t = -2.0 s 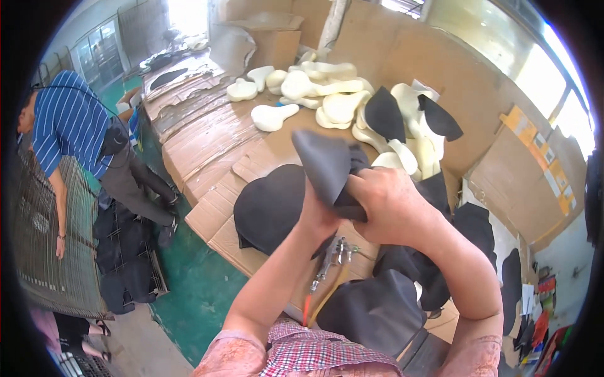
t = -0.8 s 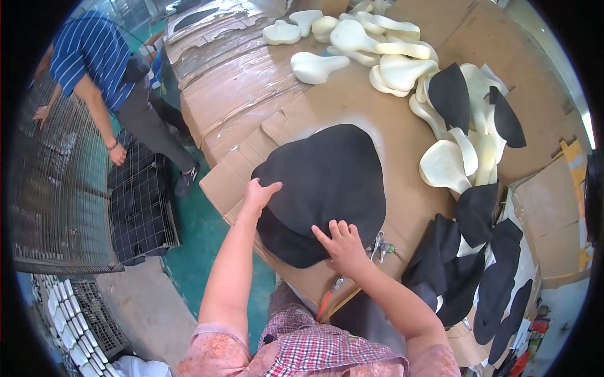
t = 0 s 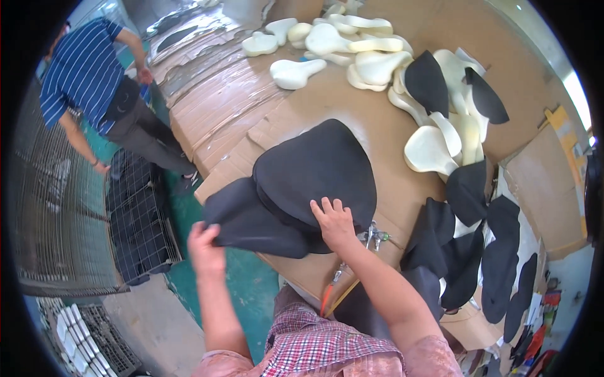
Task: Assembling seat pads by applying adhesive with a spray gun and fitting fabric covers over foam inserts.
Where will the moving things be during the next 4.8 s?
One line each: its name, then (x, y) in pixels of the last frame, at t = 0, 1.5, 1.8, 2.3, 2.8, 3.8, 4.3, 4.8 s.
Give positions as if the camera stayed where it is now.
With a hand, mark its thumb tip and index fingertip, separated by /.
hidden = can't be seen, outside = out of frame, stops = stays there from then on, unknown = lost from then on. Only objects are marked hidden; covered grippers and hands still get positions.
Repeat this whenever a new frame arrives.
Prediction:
black fabric seat cover: (250, 219) (318, 176) (306, 200) stops
thick stack of black fabric covers: (387, 303) (387, 303) (387, 303) (387, 303) (397, 309) (436, 320) (379, 195) (356, 116)
left hand: (216, 227)/(210, 222) (280, 205)/(261, 182) (260, 205)/(261, 193) (367, 290)/(376, 262) (382, 296)/(386, 280) (467, 312)/(488, 302) (441, 158)/(449, 144) (317, 72)/(316, 51)
right hand: (325, 220)/(316, 203) (356, 189)/(361, 187) (422, 225)/(428, 216) (409, 327)/(435, 315) (412, 322)/(440, 308) (413, 347)/(427, 321) (361, 217)/(404, 209) (416, 132)/(428, 116)

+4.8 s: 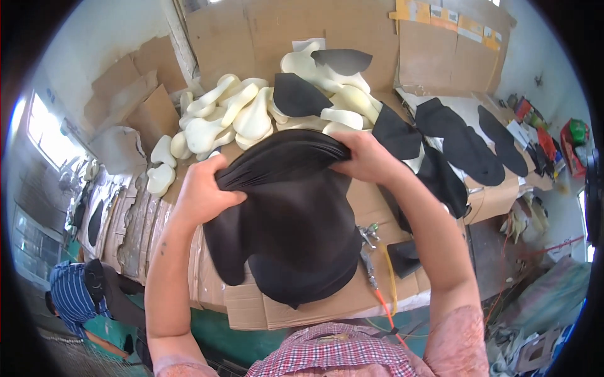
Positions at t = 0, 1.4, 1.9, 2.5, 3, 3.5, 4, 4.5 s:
thick stack of black fabric covers: (288, 198) (315, 188) (324, 231) (300, 137) (296, 159) (294, 215) (297, 237) (304, 242)
left hand: (239, 195)/(223, 179) (274, 190)/(282, 167) (298, 207)/(300, 183) (213, 156)/(213, 130) (228, 147)/(226, 131) (254, 273)/(255, 260) (251, 285)/(256, 285) (264, 236)/(254, 221)
right hand: (330, 167)/(327, 147) (364, 181)/(349, 161) (362, 216)/(327, 192) (304, 97)/(289, 80) (336, 116)/(327, 99) (327, 259)/(322, 250) (325, 275)/(319, 266) (292, 295)/(297, 281)

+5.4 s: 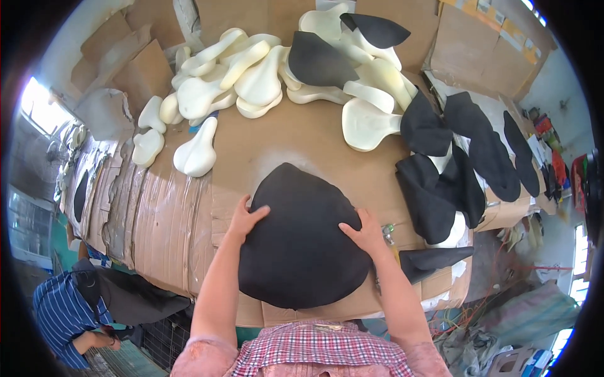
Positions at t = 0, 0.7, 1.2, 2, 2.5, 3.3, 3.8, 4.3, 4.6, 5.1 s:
metal spray gun: (387, 235) (387, 235) (387, 235) (387, 235) (381, 239) (420, 268) outside outside outside (457, 373)
folded black fabric piece: (431, 261) (431, 261) (443, 265) (456, 219) stops
left hand: (267, 210)/(251, 196) (294, 258)/(292, 242) (410, 289)/(409, 249) (414, 239)/(425, 230) (283, 286)/(276, 274) (282, 298)/(279, 280) (281, 295)/(276, 280) (226, 301)/(218, 294) (218, 302)/(211, 295) (223, 298)/(218, 291)
right hand: (342, 226)/(357, 209) (440, 267)/(449, 256) (451, 263)/(456, 257) (459, 262)/(468, 249) (373, 270)/(377, 252) (415, 280)/(423, 260) outside/(438, 361) outside/(452, 368) outside outside/(458, 349)

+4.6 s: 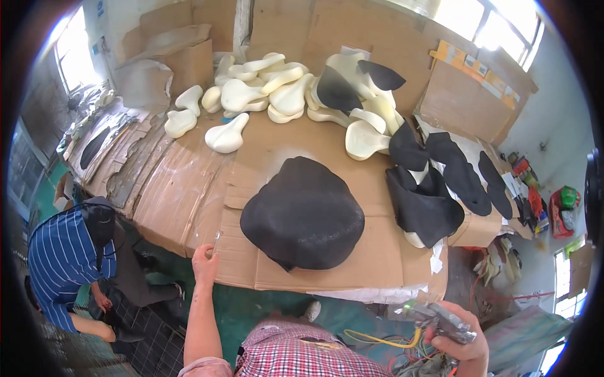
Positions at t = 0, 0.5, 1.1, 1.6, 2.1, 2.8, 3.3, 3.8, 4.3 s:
metal spray gun: (439, 320) (454, 272) (455, 254) (453, 293) (454, 288) (442, 295) (411, 295) (360, 221) (400, 226)
black fabric seat cover: (302, 214) (302, 214) (302, 214) (302, 214) (302, 214) (152, 250) (139, 275) (138, 300) (135, 303)
left hand: (215, 255)/(210, 247) (222, 251)/(218, 244) (262, 224)/(254, 218) (262, 224)/(258, 223) (266, 220)/(262, 214) (106, 250)/(108, 245) (113, 267)/(111, 265) (99, 296)/(102, 291) (94, 293)/(100, 286)
right hand: (435, 344)/(436, 305) (443, 292)/(446, 261) (446, 283)/(446, 246) (447, 316)/(447, 281) (445, 310)/(450, 276) (434, 320)/(440, 281) (403, 309)/(414, 277) (345, 227)/(372, 211) (393, 237)/(398, 217)

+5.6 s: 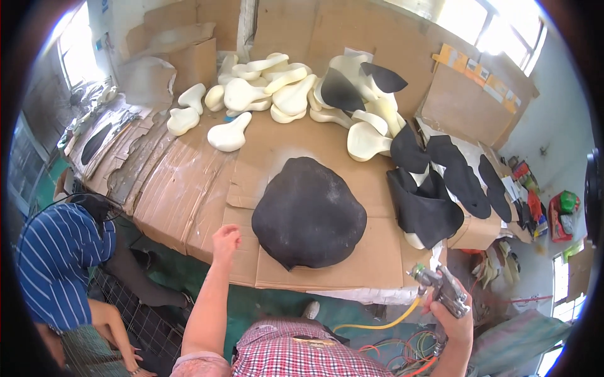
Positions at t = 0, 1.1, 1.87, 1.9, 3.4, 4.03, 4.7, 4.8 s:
metal spray gun: (444, 287) (456, 291) (460, 311) (460, 315) (434, 317) (448, 300) (452, 316) (437, 323)
black fabric seat cover: (309, 213) (306, 211) (144, 236) (142, 236) hidden hidden hidden hidden
black fabric seat cover: hidden hidden (311, 212) (311, 212) (311, 212) (299, 210) (139, 220) (134, 223)
left hand: (236, 231)/(236, 225) (262, 225)/(257, 217) (111, 233)/(113, 220) (106, 235)/(108, 225) (262, 223)/(257, 220) (244, 216)/(243, 203) (99, 242)/(99, 238) (98, 245)/(99, 239)
right hand: (432, 303)/(439, 271) (444, 312)/(450, 280) (445, 332)/(457, 298) (447, 332)/(460, 298) (424, 342)/(430, 302) (441, 320)/(448, 285) (441, 332)/(451, 299) (430, 342)/(436, 305)

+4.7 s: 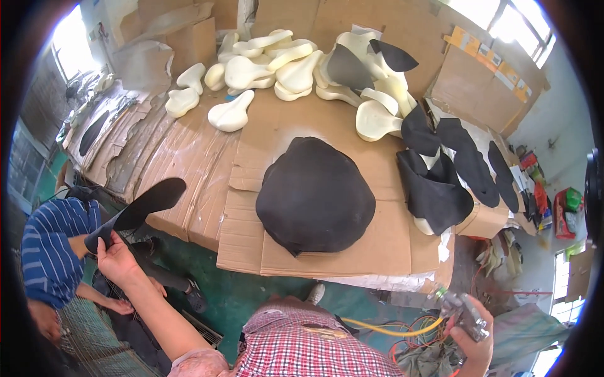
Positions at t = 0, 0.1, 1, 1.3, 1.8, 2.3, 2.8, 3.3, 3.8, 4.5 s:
metal spray gun: (464, 314) (450, 321) (451, 304) (438, 315) (454, 310) (449, 308) (442, 318) (441, 323) (442, 329) (455, 295)
black fabric seat cover: (135, 213) (130, 216) (99, 224) hidden hidden hidden hidden hidden hidden hidden
black fabric seat cover: (315, 195) (315, 195) (315, 195) (315, 195) (315, 195) (315, 195) (318, 194) (200, 213) (139, 198) hidden
left hand: (97, 238)/(98, 233) (97, 240)/(97, 234) (111, 231)/(112, 227) (226, 213)/(222, 205) (262, 212)/(260, 211) (263, 207)/(259, 203) (274, 213)/(272, 201) (149, 189)/(148, 176) (110, 216)/(105, 210) (245, 211)/(242, 203)
right hand: (453, 331)/(464, 296) (442, 340)/(450, 302) (435, 331)/(448, 289) (431, 335)/(440, 297) (441, 333)/(456, 296) (438, 331)/(451, 293) (436, 339)/(442, 304) (437, 344)/(444, 305) (434, 348)/(444, 308) (440, 317)/(450, 279)

